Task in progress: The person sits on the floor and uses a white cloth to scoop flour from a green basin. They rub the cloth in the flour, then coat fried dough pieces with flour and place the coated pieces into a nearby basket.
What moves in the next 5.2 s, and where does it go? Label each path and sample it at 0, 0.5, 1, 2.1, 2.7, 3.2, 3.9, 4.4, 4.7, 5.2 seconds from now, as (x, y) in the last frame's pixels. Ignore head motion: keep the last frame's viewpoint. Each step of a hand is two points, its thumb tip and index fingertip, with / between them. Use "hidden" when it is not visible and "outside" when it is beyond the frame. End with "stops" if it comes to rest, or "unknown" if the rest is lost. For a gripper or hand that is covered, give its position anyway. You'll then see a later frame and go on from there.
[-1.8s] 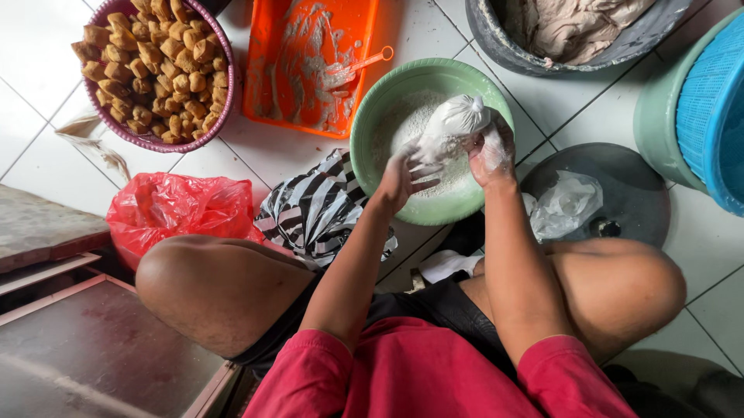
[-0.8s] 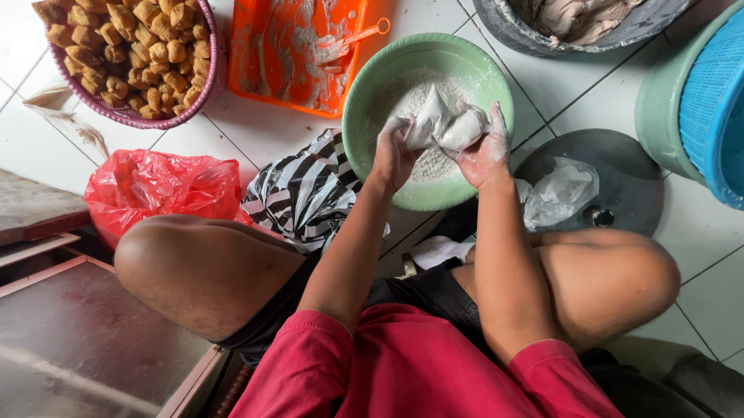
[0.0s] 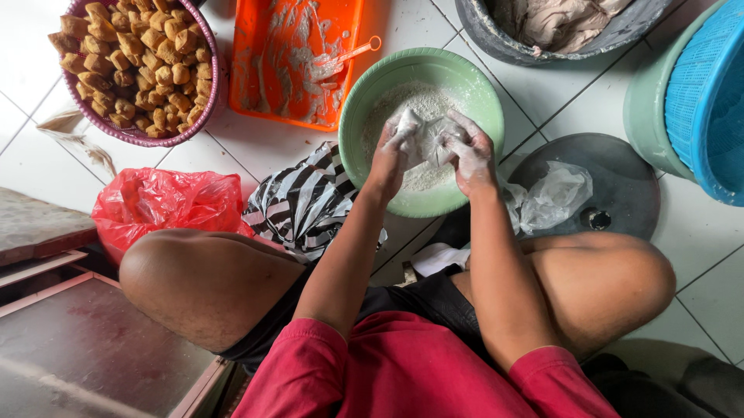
small clear plastic flour bag: (428, 137) (439, 122) (420, 134) (419, 121) (405, 126) (411, 136) (422, 141) (403, 138) (414, 139) (390, 148)
left hand: (409, 129)/(410, 119) (424, 118)/(422, 100) (395, 136)/(392, 109) (399, 131)/(399, 131) (388, 141)/(388, 133) (385, 146)/(381, 145) (410, 145)/(413, 142) (381, 136)/(368, 122) (405, 144)/(400, 135) (363, 141)/(349, 126)
right hand: (446, 134)/(449, 109) (454, 135)/(468, 103) (435, 141)/(442, 115) (433, 121)/(435, 100) (399, 142)/(415, 109) (438, 117)/(419, 114) (446, 129)/(448, 118) (428, 133)/(429, 125) (425, 130)/(430, 119) (418, 145)/(415, 138)

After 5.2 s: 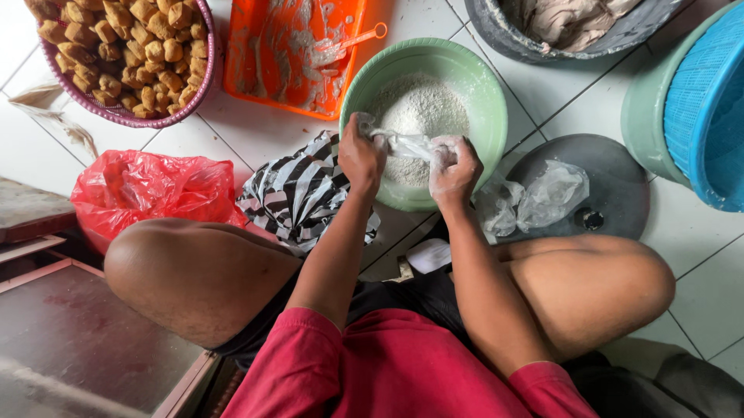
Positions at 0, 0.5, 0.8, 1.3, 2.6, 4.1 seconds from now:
small clear plastic flour bag: (409, 146) (429, 149) (434, 146) (424, 138) (370, 134) (424, 149)
left hand: (378, 136)/(364, 119) (393, 148)/(388, 125) (408, 148)/(405, 124) (410, 145)/(405, 112) (357, 129)/(347, 119) (413, 162)/(401, 147)
right hand: (441, 147)/(439, 139) (466, 149)/(465, 136) (456, 139)/(461, 126) (442, 136)/(450, 131) (413, 152)/(411, 143) (439, 149)/(448, 148)

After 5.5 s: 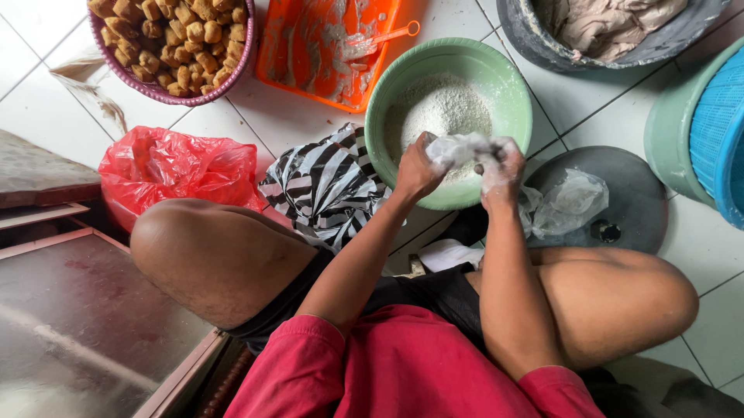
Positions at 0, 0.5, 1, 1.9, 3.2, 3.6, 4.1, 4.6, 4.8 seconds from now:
small clear plastic flour bag: (458, 150) (455, 147) (461, 154) (216, 80) hidden hidden hidden hidden hidden
black-and-white striped plastic bag: (323, 187) (323, 187) (323, 187) (323, 187) (318, 196) (332, 201) (321, 188) (385, 185) (382, 166)
small clear plastic flour bag: hidden hidden hidden hidden hidden hidden hidden (357, 200) (383, 196)
left hand: (452, 157)/(436, 142) (441, 152)/(427, 126) (447, 160)/(439, 145) (210, 71)/(187, 58) (359, 186)/(354, 180) (352, 188)/(345, 178) (341, 184)/(334, 173) (345, 199)/(353, 182) (376, 203)/(380, 171)
right hand: (479, 151)/(486, 146) (461, 159)/(471, 151) (468, 156)/(480, 147) (454, 153)/(447, 147) (339, 237)/(333, 242) (296, 238)/(294, 243) (343, 183)/(336, 177) (431, 165)/(441, 145) (427, 177)/(432, 157)

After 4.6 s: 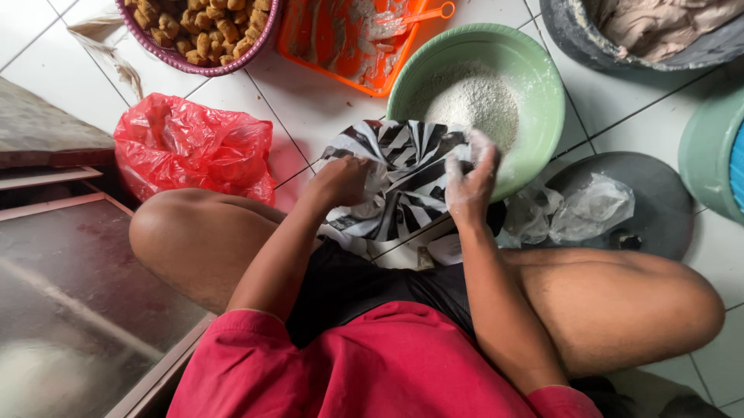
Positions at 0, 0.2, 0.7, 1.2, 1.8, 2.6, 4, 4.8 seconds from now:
black-and-white striped plastic bag: (402, 176) (403, 158) (382, 182) (328, 165) stops
small clear plastic flour bag: (371, 189) (400, 189) (475, 155) (522, 157) (504, 149) (468, 136) stops
left hand: (359, 187)/(368, 171) (393, 195)/(399, 162) (418, 179)/(389, 117) (273, 163)/(266, 155) (410, 99)/(413, 86) (484, 128)/(467, 122) (492, 128)/(468, 127) (475, 109)/(460, 102)
right hand: (453, 160)/(466, 139) (449, 172)/(457, 152) (472, 173)/(482, 146) (521, 153)/(527, 142) (506, 158)/(509, 148) (470, 166)/(486, 149) (484, 147)/(480, 146) (484, 144)/(483, 137)

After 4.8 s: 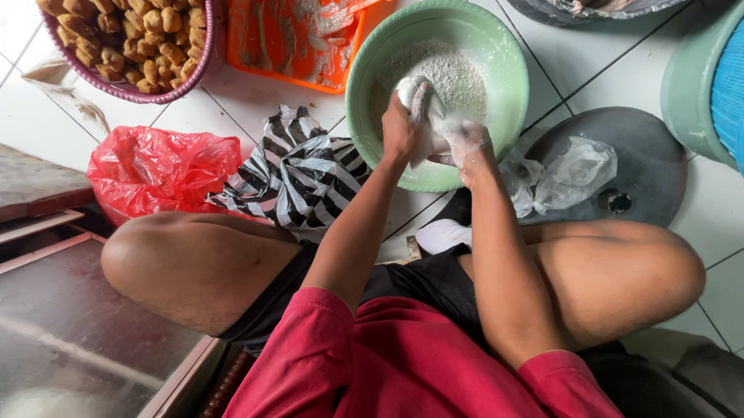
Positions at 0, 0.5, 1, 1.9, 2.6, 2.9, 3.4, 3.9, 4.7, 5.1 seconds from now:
small clear plastic flour bag: (428, 116) (426, 120) (424, 119) (437, 121) (430, 102) (425, 95) (441, 96) (437, 110) (448, 96) (448, 101)
left hand: (426, 93)/(413, 87) (432, 104)/(398, 87) (431, 136)/(404, 68) (405, 133)/(412, 95) (412, 129)/(406, 89) (380, 88)/(383, 64) (413, 90)/(419, 77) (427, 114)/(429, 89) (436, 98)/(419, 75) (423, 102)/(412, 91)
right hand: (443, 126)/(442, 119) (439, 126)/(433, 120) (434, 136)/(437, 119) (457, 111)/(457, 100) (451, 93)/(457, 85) (458, 93)/(469, 75) (479, 117)/(482, 93) (457, 111)/(453, 93) (496, 98)/(472, 69) (489, 115)/(475, 76)

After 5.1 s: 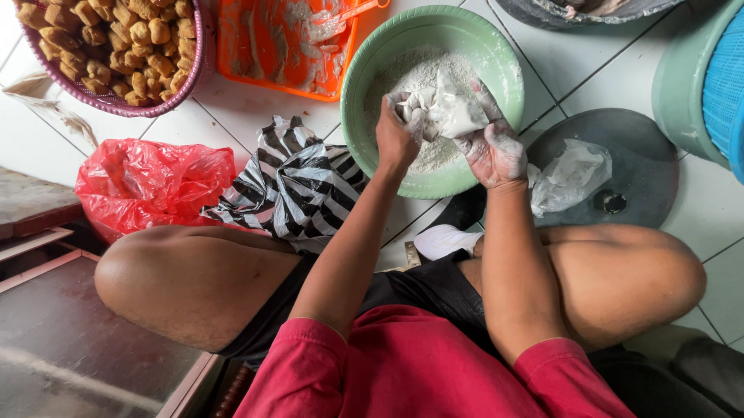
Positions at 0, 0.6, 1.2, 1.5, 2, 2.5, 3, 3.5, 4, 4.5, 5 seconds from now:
small clear plastic flour bag: (446, 111) (445, 117) (445, 123) (445, 128) (444, 128) (436, 115) (455, 111) (450, 120) (458, 122) (445, 127) (446, 128)
left hand: (420, 112)/(409, 101) (432, 128)/(424, 90) (426, 135)/(421, 91) (425, 115)/(440, 119) (427, 116)/(427, 110) (410, 95)/(412, 95) (427, 119)/(433, 107) (425, 118)/(407, 104) (443, 118)/(439, 121) (419, 114)/(399, 87) (419, 116)/(417, 104)
right hand: (488, 127)/(473, 87) (473, 117)/(480, 87) (469, 110)/(479, 103) (469, 107)/(476, 109) (463, 116)/(472, 109) (445, 142)/(447, 107) (464, 114)/(469, 101) (486, 116)/(474, 103) (473, 114)/(476, 111) (461, 119)/(459, 108) (472, 112)/(475, 101)

